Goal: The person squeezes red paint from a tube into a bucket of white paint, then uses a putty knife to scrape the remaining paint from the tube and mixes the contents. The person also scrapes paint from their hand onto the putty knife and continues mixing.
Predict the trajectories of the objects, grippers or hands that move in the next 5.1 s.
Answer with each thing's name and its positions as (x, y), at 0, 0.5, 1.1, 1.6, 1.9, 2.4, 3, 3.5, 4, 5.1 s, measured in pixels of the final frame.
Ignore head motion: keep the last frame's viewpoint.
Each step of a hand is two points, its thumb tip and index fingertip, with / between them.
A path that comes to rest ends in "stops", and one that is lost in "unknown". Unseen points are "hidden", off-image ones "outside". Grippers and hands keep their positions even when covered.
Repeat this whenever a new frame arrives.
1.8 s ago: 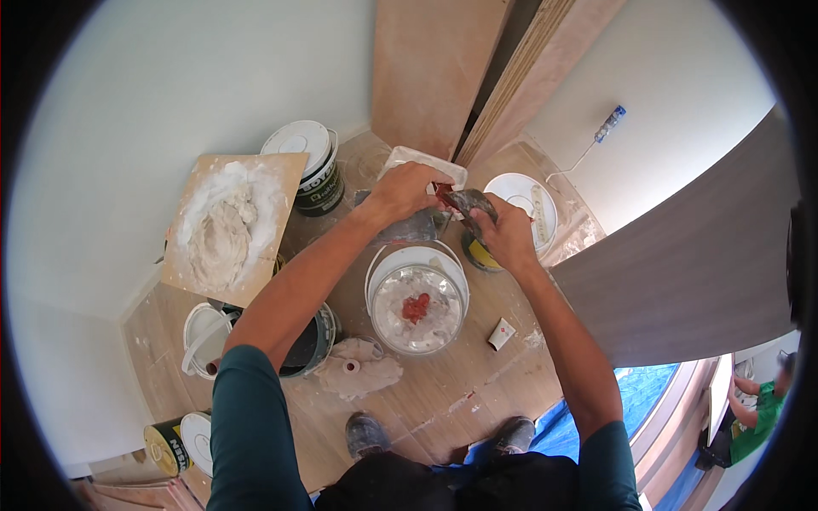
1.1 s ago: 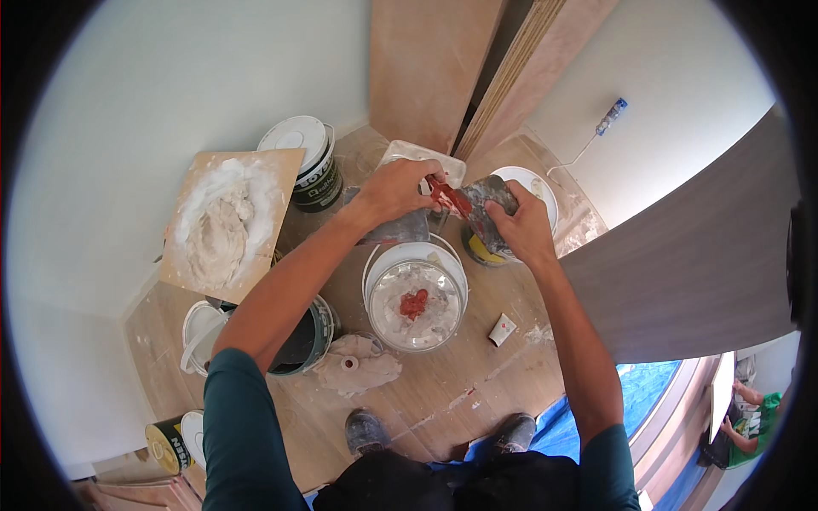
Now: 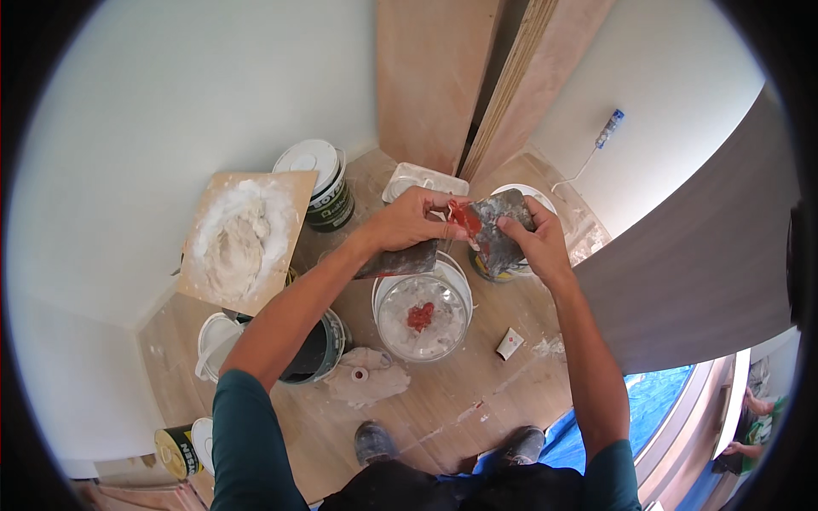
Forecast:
red paint tube: (455, 215) (466, 225) (471, 240) (464, 225) (471, 231) (472, 234) (478, 245) (475, 245) (445, 190) (444, 201)
metal putty scraper with red-stained edge: (500, 227) (502, 228) (501, 217) (519, 236) (518, 239) (526, 247) (518, 246) (513, 257) (536, 244) (500, 335)
gray metal putty scraper: (403, 259) (409, 267) (422, 279) (401, 274) (410, 281) (398, 285) (405, 292) (398, 289) (401, 226) (416, 339)
left hand: (465, 235)/(473, 211) (476, 236)/(478, 227) (486, 258)/(487, 251) (469, 249)/(476, 224) (476, 258)/(483, 236) (466, 256)/(474, 223) (473, 265)/(478, 232) (472, 268)/(479, 241) (445, 202)/(441, 189) (386, 303)/(398, 304)
right hand: (501, 221)/(500, 207) (510, 217)/(508, 202) (513, 207)/(512, 197) (530, 227)/(530, 212) (523, 229)/(523, 218) (530, 238)/(530, 226) (523, 248)/(525, 230) (519, 252)/(517, 231) (549, 229)/(544, 218) (502, 349)/(491, 323)

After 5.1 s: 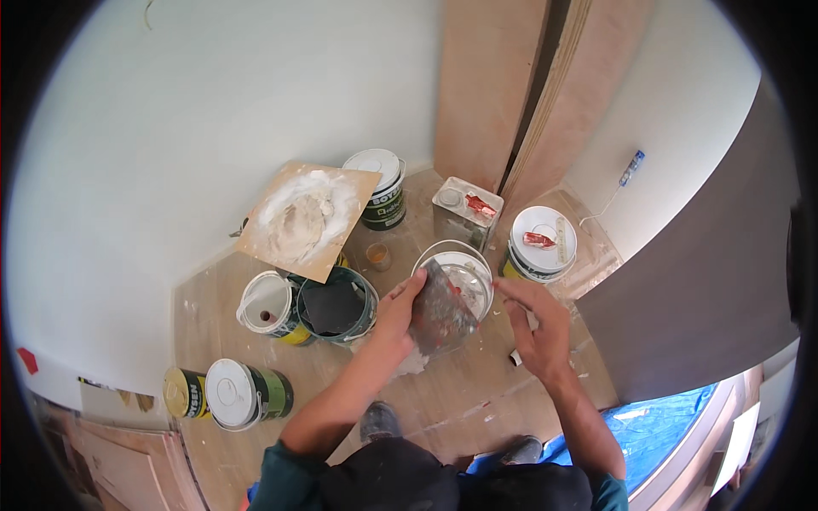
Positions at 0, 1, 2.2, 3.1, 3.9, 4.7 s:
metal putty scraper with red-stained edge: (509, 299) (477, 297) (508, 310) (499, 322) (495, 207) (490, 209)
gray metal putty scraper: (441, 308) (434, 322) (429, 305) (455, 341) (441, 210) (441, 214)
left hand: (422, 272)/(430, 278) (434, 275)/(429, 287) (399, 276)/(423, 279) (465, 328)/(478, 310) (410, 181)/(451, 192) (410, 181)/(453, 198)
right hand: (510, 314)/(502, 285) (506, 313)/(482, 297) (518, 308)/(499, 295) (502, 310)/(515, 255) (497, 195)/(497, 183) (487, 199)/(490, 185)

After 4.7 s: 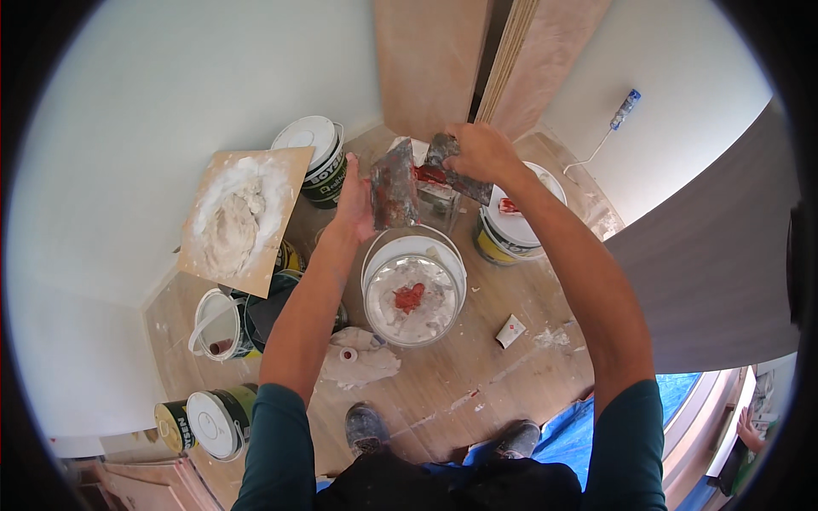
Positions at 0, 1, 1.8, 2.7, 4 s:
metal putty scraper with red-stained edge: (455, 174) (456, 165) (431, 182) (449, 183) (461, 179)
gray metal putty scraper: (394, 187) (378, 195) (372, 197) (415, 188) (413, 186)
left hand: (349, 153)/(406, 164) (340, 163)/(389, 169) (338, 186)/(365, 182) (380, 179)/(402, 183) (380, 170)/(401, 178)
right hand: (450, 162)/(452, 142) (469, 167)/(470, 152) (447, 193)/(445, 184) (462, 202)/(441, 192) (472, 180)/(464, 167)

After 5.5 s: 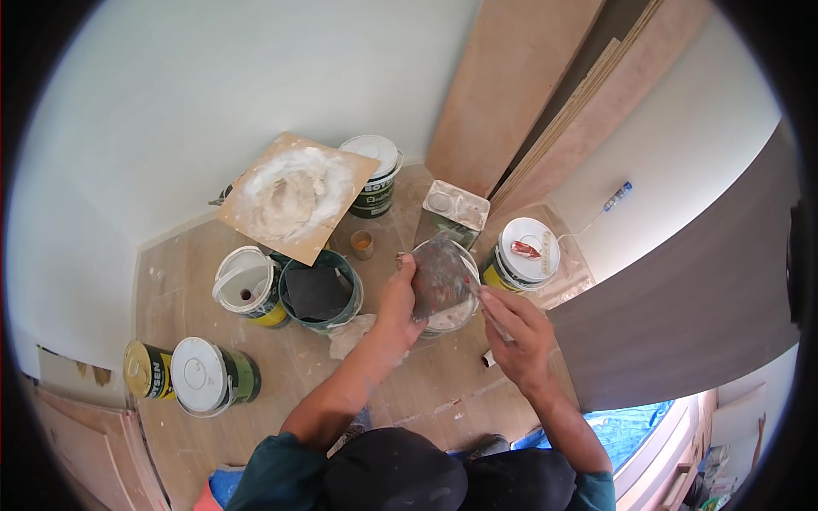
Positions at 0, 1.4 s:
metal putty scraper with red-stained edge: (492, 314) (510, 326)
gray metal putty scraper: (440, 276) (386, 284)
left hand: (403, 250)/(426, 252) (378, 248)/(386, 255)
right hand: (491, 321)/(483, 295) (516, 311)/(521, 295)

